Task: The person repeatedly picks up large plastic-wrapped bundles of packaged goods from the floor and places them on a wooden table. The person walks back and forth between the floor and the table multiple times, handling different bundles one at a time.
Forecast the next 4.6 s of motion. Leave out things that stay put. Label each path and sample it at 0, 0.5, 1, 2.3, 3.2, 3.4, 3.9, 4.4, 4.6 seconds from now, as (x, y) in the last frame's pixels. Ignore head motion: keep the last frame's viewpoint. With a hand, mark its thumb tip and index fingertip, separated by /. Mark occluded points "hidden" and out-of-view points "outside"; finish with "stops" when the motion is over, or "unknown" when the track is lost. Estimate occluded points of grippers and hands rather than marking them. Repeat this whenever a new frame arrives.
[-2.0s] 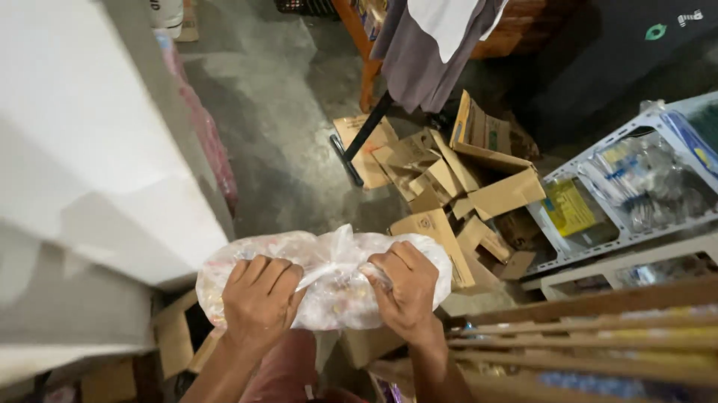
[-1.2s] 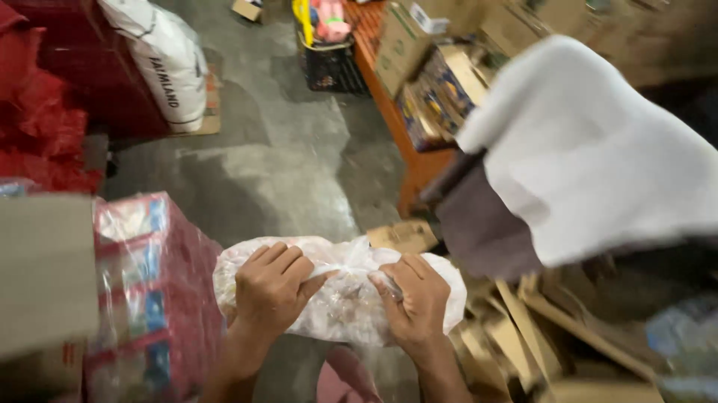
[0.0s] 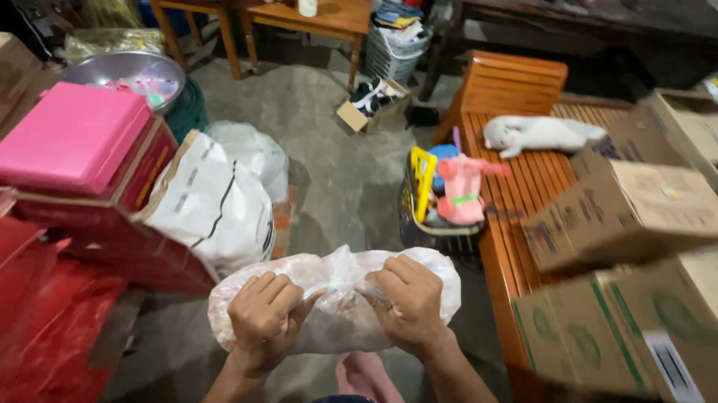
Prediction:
white plastic bundle of pale pink packets: (334, 302) (369, 30) outside outside outside outside hidden hidden hidden
left hand: (322, 294)/(296, 304) (345, 91)/(332, 97) outside outside outside outside (310, 24)/(311, 30) (350, 123)/(351, 126) (377, 137)/(379, 142)
right hand: (356, 290)/(373, 284) (369, 81)/(374, 66) outside outside (130, 29)/(126, 30) (175, 75)/(173, 78) (288, 76)/(290, 82) (331, 105)/(333, 112) (336, 143)/(336, 149)

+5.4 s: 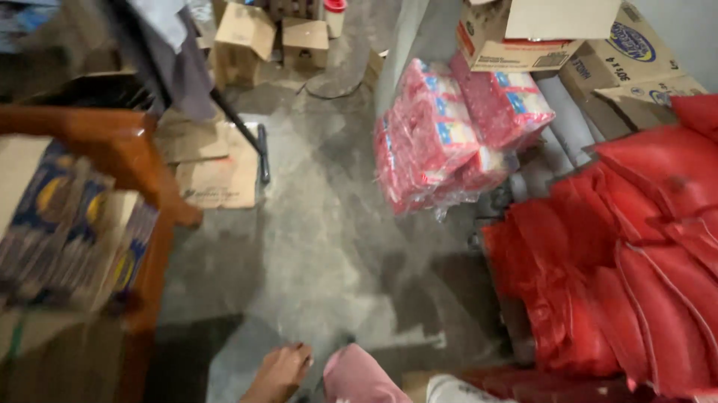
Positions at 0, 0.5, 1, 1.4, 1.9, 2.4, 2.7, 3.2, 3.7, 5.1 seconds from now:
left hand: (310, 361)/(307, 358) (331, 182)/(330, 185) (288, 85)/(289, 85) outside outside outside outside outside outside outside
right hand: (423, 393)/(425, 384) (406, 220)/(406, 216) (379, 165)/(381, 167) (378, 123)/(379, 126) outside outside outside outside outside outside

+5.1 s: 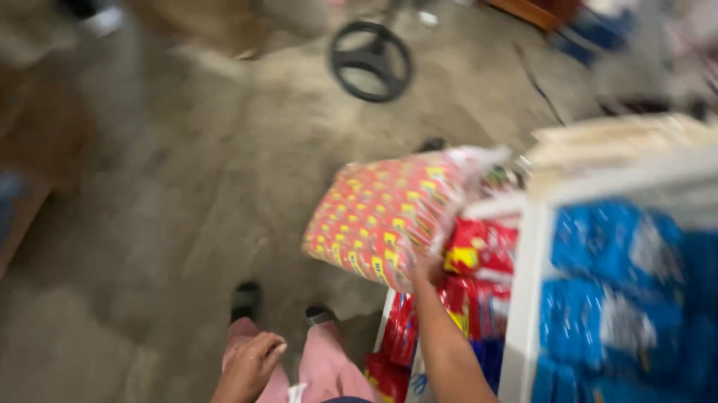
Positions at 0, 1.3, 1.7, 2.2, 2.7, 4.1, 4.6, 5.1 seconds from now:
large clear bundle of red and yellow packets: (393, 216) outside outside outside outside hidden hidden hidden
left hand: (281, 347)/(279, 341) outside outside unknown
right hand: (426, 247)/(436, 249) outside outside unknown

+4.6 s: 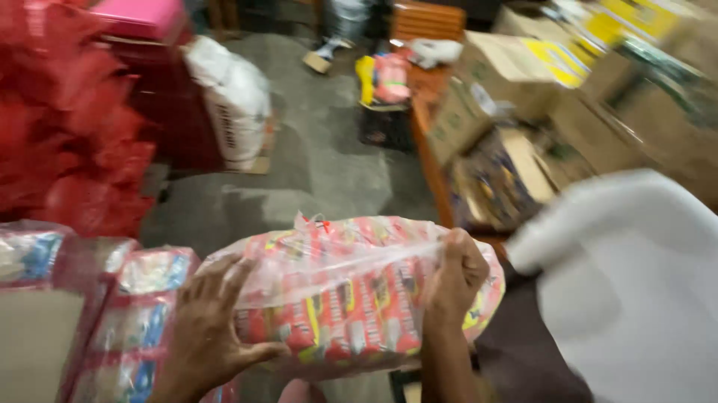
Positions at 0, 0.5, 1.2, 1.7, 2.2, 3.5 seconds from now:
large clear bundle of red and yellow packets: (348, 293) (317, 100) outside outside outside outside
left hand: (285, 347)/(244, 256) (282, 117)/(256, 102) (277, 15)/(277, 9) outside outside outside
right hand: (457, 235)/(448, 261) (391, 64)/(382, 80) outside outside outside outside

